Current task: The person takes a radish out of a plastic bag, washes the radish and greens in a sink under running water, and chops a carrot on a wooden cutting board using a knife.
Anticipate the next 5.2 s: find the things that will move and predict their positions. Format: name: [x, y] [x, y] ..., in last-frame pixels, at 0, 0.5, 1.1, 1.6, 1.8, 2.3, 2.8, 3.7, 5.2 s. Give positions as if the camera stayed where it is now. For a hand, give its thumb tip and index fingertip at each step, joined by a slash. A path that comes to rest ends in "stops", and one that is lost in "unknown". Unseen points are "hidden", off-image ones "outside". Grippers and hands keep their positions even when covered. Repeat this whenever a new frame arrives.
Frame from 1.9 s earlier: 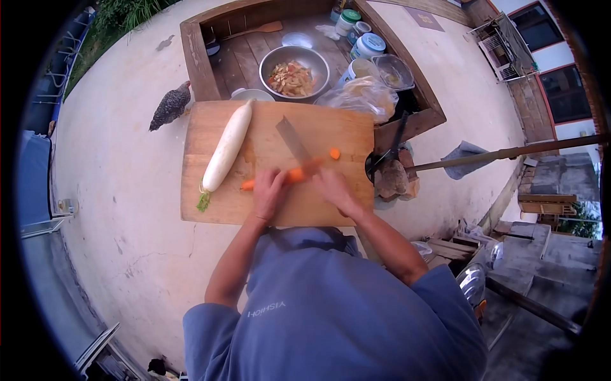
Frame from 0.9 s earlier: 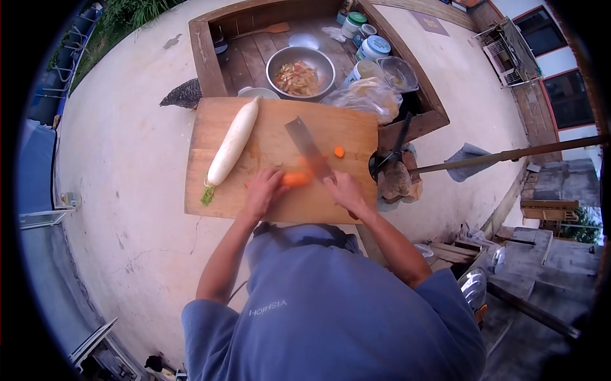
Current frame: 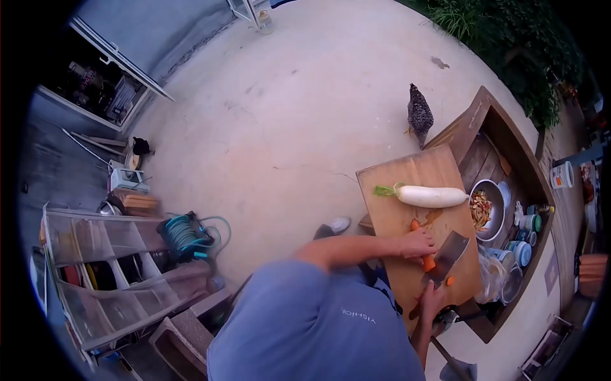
cleaver knife: [446, 260] [436, 277] [448, 262] [453, 253] [462, 265] [450, 254] [443, 270] stops
orange carrot: [423, 246] [416, 247] [424, 253] [436, 247] [437, 252] [433, 249] [427, 248] [428, 248] [430, 252]
left hand: [419, 264]/[430, 252] [421, 258]/[423, 254] [419, 263]/[429, 254] [430, 254]/[440, 250] [428, 259]/[441, 256] [424, 259]/[435, 257] [419, 255]/[431, 252] [422, 254]/[434, 252] [424, 256]/[433, 250]
right hand: [431, 282]/[430, 283] [430, 303]/[427, 304] [436, 287]/[430, 294] [436, 279]/[434, 279] [443, 291]/[439, 290] [433, 279]/[428, 281] [430, 298]/[426, 301] [428, 293]/[424, 295] [432, 298]/[430, 299]

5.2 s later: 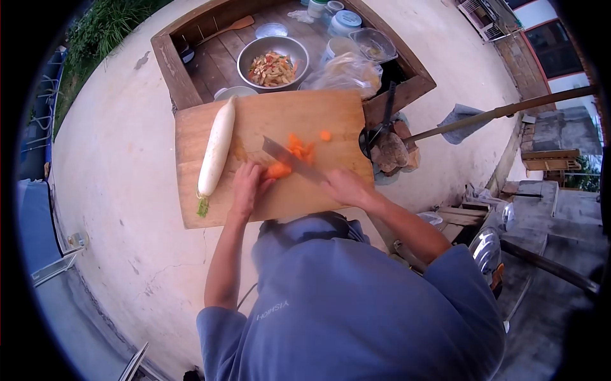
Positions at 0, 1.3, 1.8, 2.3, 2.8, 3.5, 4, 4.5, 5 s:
cleaver knife: [292, 161] [271, 140] [274, 147] [280, 147] [273, 139] [269, 152] [289, 166] [271, 139] [283, 159]
right hand: [322, 184]/[326, 182] [297, 165]/[302, 166] [297, 173]/[302, 174] [304, 174]/[307, 175] [294, 166]/[297, 169] [300, 179]/[303, 178] [314, 185]/[320, 188] [293, 167]/[294, 168] [308, 184]/[313, 187]

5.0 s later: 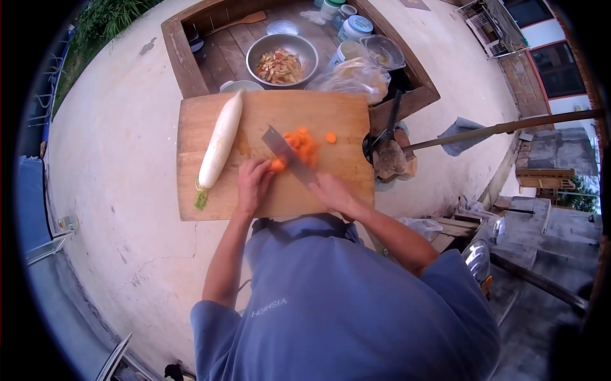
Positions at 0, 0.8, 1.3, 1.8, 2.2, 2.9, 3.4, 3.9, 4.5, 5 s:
cleaver knife: [289, 157] [279, 142] [293, 163] [285, 157] [282, 162] [294, 156] [271, 148] [295, 172] [286, 138] [275, 152]
left hand: [271, 173]/[269, 163] [271, 185]/[270, 174] [273, 176]/[271, 168] [272, 183]/[270, 177] [272, 183]/[272, 174] [278, 178]/[279, 170] [278, 181]/[280, 173] [270, 183]/[271, 176] [272, 174]/[273, 164] [273, 177]/[272, 170]
right hand: [312, 184]/[316, 187] [297, 168]/[297, 170] [320, 189]/[324, 188] [311, 180]/[316, 182] [305, 184]/[311, 188] [322, 182]/[326, 184] [294, 172]/[298, 171] [321, 195]/[326, 197] [308, 170]/[310, 172] [299, 178]/[304, 180]

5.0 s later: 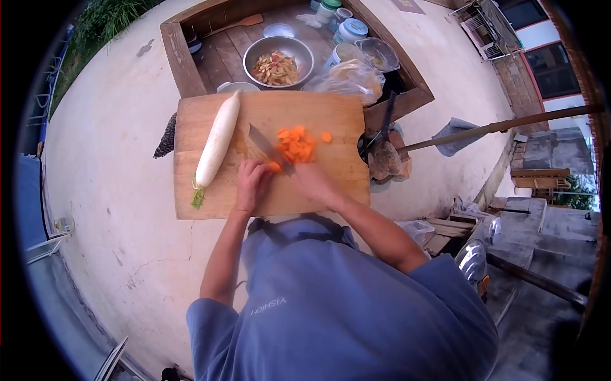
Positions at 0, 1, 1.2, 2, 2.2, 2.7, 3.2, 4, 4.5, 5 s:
cleaver knife: [271, 150] [269, 151] [272, 146] [268, 147] [281, 154] [261, 154] [280, 174] [279, 159] [271, 162] [282, 144]
orange carrot: [269, 167] [272, 170] [272, 175] [267, 179] [269, 171] [269, 175] [268, 179] [270, 166] [270, 166] [272, 158]
left hand: [269, 175]/[269, 168] [270, 179]/[269, 172] [267, 183]/[266, 174] [266, 186]/[264, 180] [267, 179]/[264, 172] [269, 184]/[268, 179] [269, 185]/[269, 180] [266, 177]/[270, 169] [265, 175]/[268, 169] [263, 170]/[262, 155]
right hand: [296, 176]/[300, 178] [290, 176]/[296, 177] [293, 171]/[297, 173] [290, 172]/[293, 172] [305, 180]/[309, 183] [286, 179]/[293, 180] [308, 195]/[313, 195] [305, 184]/[310, 184] [296, 189]/[301, 189] [305, 178]/[311, 178]

